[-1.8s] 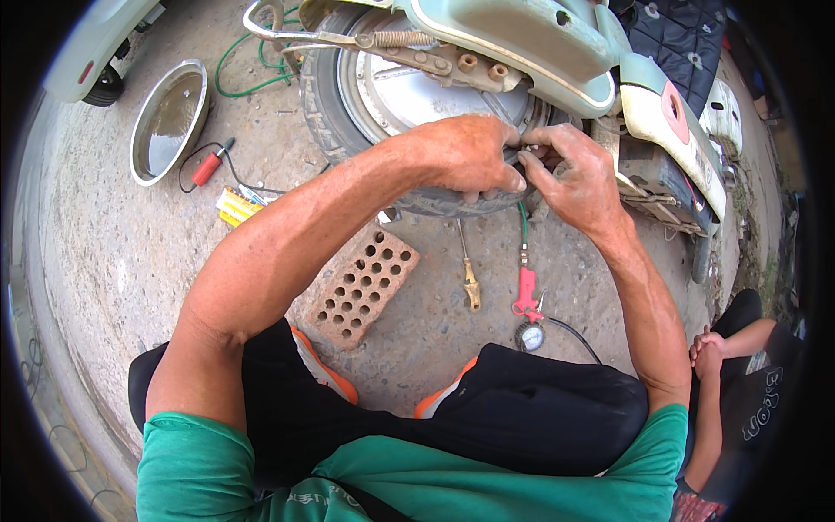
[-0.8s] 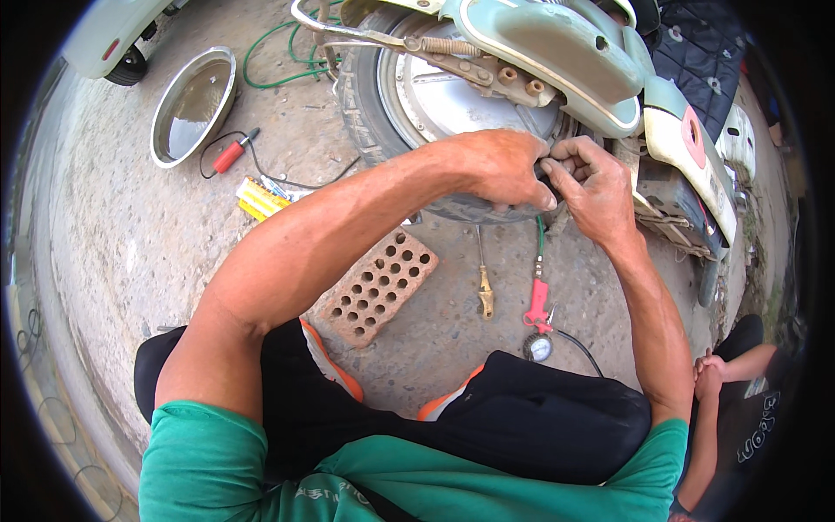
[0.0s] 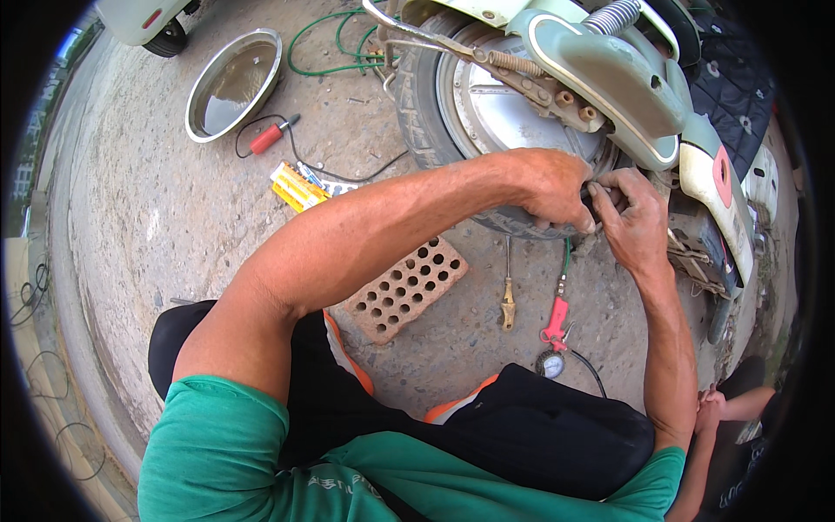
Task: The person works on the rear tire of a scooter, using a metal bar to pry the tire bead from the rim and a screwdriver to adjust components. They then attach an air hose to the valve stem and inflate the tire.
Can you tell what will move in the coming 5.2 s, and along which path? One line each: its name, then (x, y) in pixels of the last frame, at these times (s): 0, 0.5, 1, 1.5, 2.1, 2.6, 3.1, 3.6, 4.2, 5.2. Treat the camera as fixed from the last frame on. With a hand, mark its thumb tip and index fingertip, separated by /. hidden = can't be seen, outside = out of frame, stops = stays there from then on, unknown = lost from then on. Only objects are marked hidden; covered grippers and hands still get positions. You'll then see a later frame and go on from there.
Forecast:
left hand: (585, 235)/(566, 203) (583, 234)/(565, 195) (585, 236)/(567, 193) (585, 236)/(567, 189) (583, 234)/(573, 189) (582, 233)/(566, 197) (592, 236)/(577, 199) (592, 236)/(581, 184) (587, 236)/(578, 195) (585, 230)/(570, 175)
right hand: (598, 189)/(604, 180) (597, 190)/(604, 182) (595, 196)/(603, 186) (592, 199)/(594, 184) (587, 196)/(594, 180) (588, 190)/(602, 187) (591, 190)/(597, 177) (591, 194)/(603, 187) (586, 188)/(606, 193) (647, 234)/(640, 236)

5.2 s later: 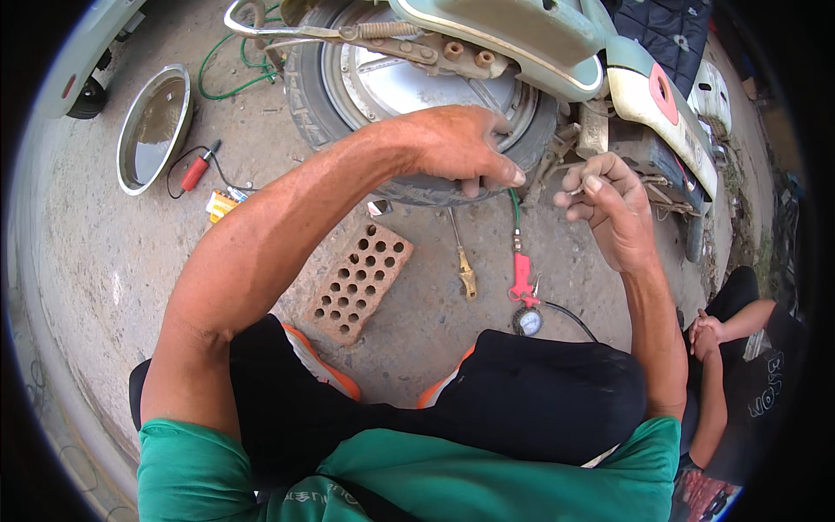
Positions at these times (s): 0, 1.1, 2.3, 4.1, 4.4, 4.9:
red tire inflator with gauge and hose: (523, 286) (520, 289) (621, 310) (437, 309) (434, 305) (449, 302)
left hand: (518, 183)/(494, 130) (520, 184)/(494, 130) (494, 162)/(503, 139) (486, 127)/(480, 118) (485, 133)/(481, 121) (491, 130)/(480, 120)
right hand: (589, 172)/(583, 175) (579, 303)/(575, 313) (631, 294)/(655, 297) (511, 146)/(478, 152) (486, 143)/(467, 149) (486, 145)/(463, 147)

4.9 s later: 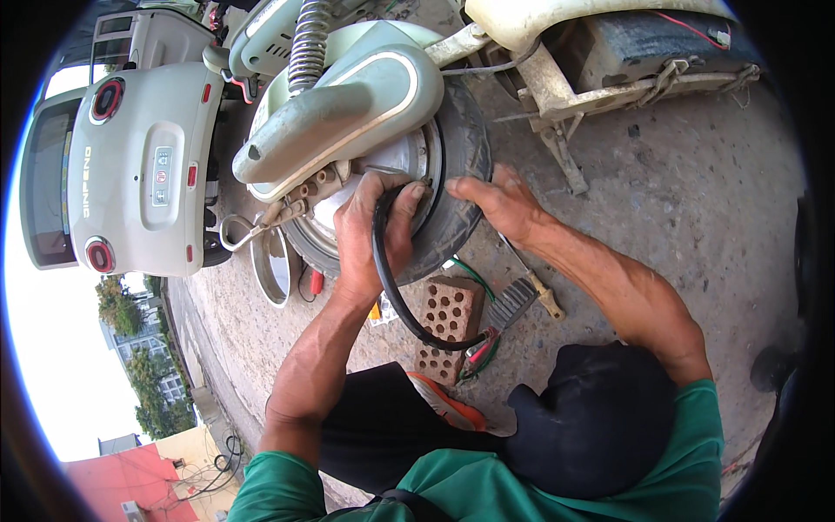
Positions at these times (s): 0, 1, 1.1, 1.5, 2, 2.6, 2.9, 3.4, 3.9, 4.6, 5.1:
red tire inflator with gauge and hose: (480, 347) (525, 321) (521, 333) (548, 309) (547, 307) (561, 258) (559, 267) (566, 253) (564, 262) (562, 246) (552, 244)
left hand: (416, 189)/(404, 186) (432, 180)/(415, 185) (436, 178)/(417, 183) (444, 176)/(428, 177) (443, 182)/(431, 175) (449, 182)/(423, 183) (439, 205)/(414, 175) (441, 195)/(433, 173) (436, 197)/(431, 177) (420, 184)/(416, 175) (418, 226)/(408, 204)
right hand: (452, 185)/(455, 187) (594, 275)/(579, 257) (572, 313)/(567, 282) (548, 314)/(550, 275) (555, 315)/(561, 307) (552, 283)/(557, 265) (547, 289)/(552, 268) (548, 285)/(547, 280) (550, 289)/(552, 273) (543, 264)/(548, 268) (536, 288)/(537, 272)

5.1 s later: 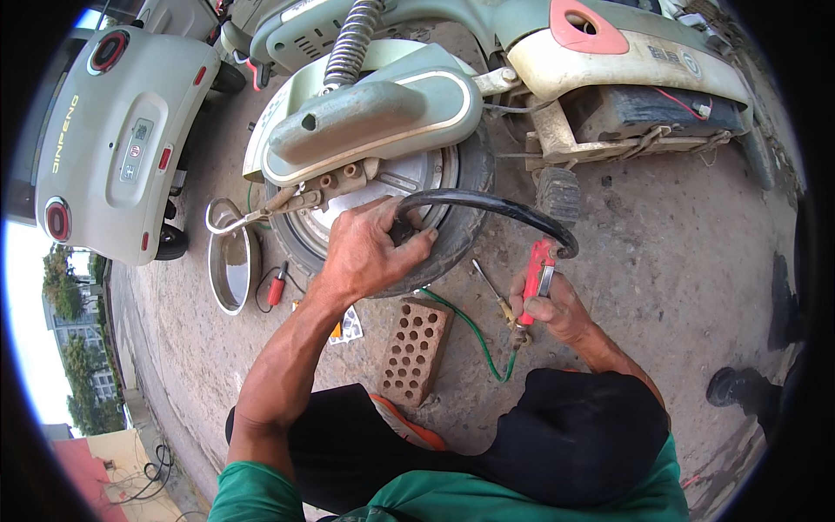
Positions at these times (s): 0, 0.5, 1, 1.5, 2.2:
red tire inflator with gauge and hose: (539, 266) (586, 270) (540, 221) (510, 192) (512, 187)
left hand: (419, 238)/(411, 217) (422, 214)/(408, 164) (386, 223)/(331, 175) (420, 236)/(419, 210) (437, 208)/(437, 201)
right hand: (522, 304)/(517, 293) (552, 304)/(559, 291) (513, 242)/(502, 228) (468, 206)/(464, 197) (467, 195)/(461, 190)

